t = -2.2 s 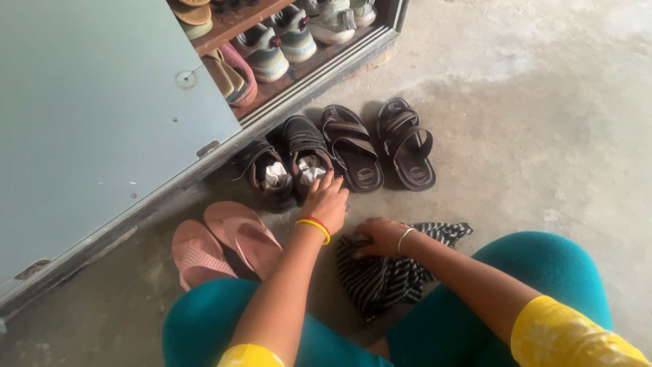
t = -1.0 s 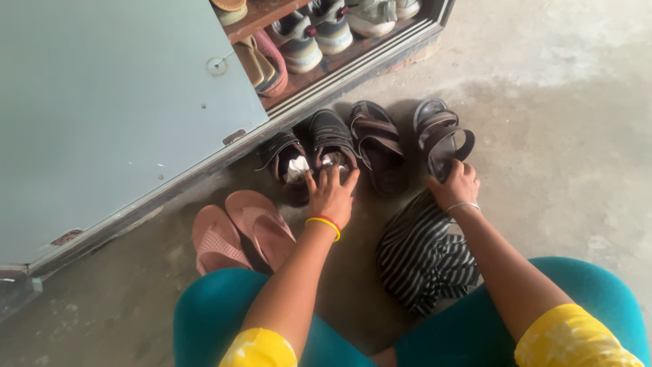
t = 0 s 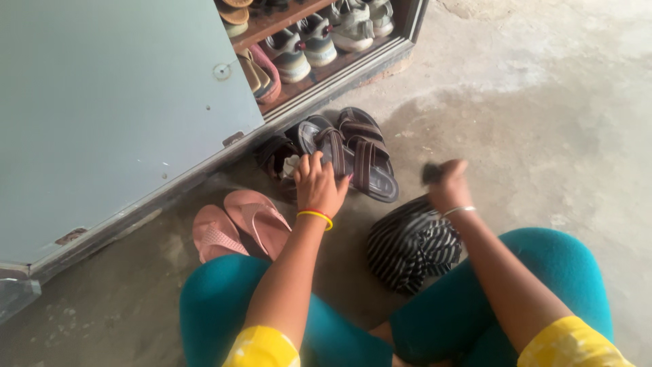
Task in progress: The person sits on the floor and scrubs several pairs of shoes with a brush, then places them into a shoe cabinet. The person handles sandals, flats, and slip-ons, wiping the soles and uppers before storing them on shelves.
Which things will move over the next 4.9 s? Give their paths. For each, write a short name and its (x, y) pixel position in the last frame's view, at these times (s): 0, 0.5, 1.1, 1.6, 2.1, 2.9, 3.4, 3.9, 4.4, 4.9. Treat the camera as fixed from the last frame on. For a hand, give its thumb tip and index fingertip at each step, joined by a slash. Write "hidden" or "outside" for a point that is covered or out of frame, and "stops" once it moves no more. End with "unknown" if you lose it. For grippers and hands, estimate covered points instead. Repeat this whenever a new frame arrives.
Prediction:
dark brown strapped sandal: (347, 159) (346, 172) (340, 164) (335, 165) (335, 168) (337, 168) (339, 168) (340, 176) (338, 174) (334, 162)
left hand: (347, 179)/(330, 169) (338, 192)/(327, 179) (335, 192)/(323, 154) (333, 198)/(326, 151) (333, 198)/(327, 154) (326, 193)/(331, 153) (322, 191)/(331, 152) (322, 188)/(320, 171) (328, 182)/(325, 174) (328, 182)/(328, 175)
right hand: (434, 178)/(447, 163) (409, 191)/(407, 189) (363, 217)/(356, 208) (365, 226)/(341, 208) (368, 220)/(349, 210) (361, 222)/(342, 209) (365, 217)/(353, 198) (382, 236)/(367, 232) (377, 198)/(368, 185) (358, 203)/(351, 178)

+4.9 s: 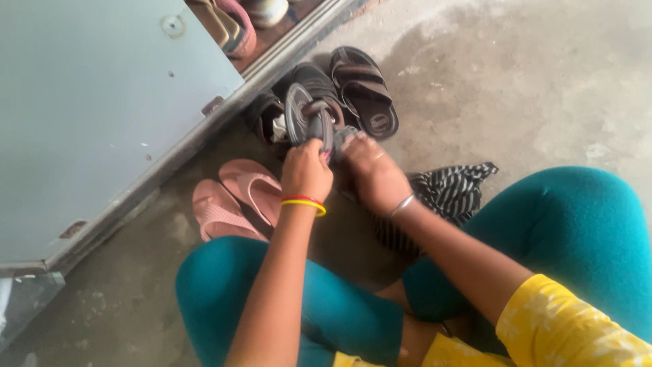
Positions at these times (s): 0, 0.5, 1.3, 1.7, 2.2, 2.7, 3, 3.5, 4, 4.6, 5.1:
dark brown strapped sandal: (323, 133) (319, 131) (320, 123) (318, 129) (316, 128) (323, 126) (323, 131) (322, 146) (320, 135) (326, 143) (331, 134)
black and white striped cloth: (433, 201) (429, 203) (426, 201) (421, 207) (421, 201) (419, 196) (422, 199) (406, 195) (428, 186) (415, 206) (423, 202)
left hand: (322, 154)/(320, 145) (320, 155)/(320, 150) (325, 170)/(325, 154) (330, 175)/(328, 157) (328, 177)/(325, 161) (327, 177)/(327, 161) (326, 174)/(326, 152) (339, 181)/(316, 152) (334, 176)/(317, 149) (334, 184)/(314, 152) (338, 176)/(317, 147)
right hand: (358, 174)/(346, 146) (373, 165)/(354, 135) (341, 177)/(328, 151) (341, 133)/(336, 114) (341, 131)/(334, 113) (344, 150)/(336, 127) (348, 187)/(333, 162) (428, 112)/(427, 102) (351, 175)/(340, 160) (377, 146)/(367, 131) (374, 151)/(372, 145)

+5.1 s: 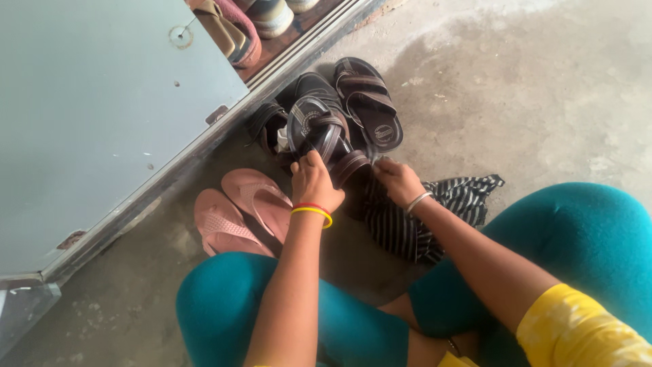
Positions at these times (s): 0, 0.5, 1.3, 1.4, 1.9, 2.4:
dark brown strapped sandal: (330, 147) (329, 147) (339, 152) (337, 150) (342, 153) (329, 158)
black and white striped cloth: (423, 217) (429, 211) (411, 230) (424, 234) (425, 248) (430, 229)
left hand: (337, 189)/(316, 161) (354, 184)/(311, 148) (337, 162)/(336, 156) (344, 168)/(343, 162) (350, 179)/(354, 168) (335, 179)/(332, 159)
right hand: (373, 165)/(371, 159) (374, 172)/(372, 166) (390, 147)/(392, 138) (368, 152)/(370, 138) (367, 161)/(368, 146) (369, 196)/(361, 185)

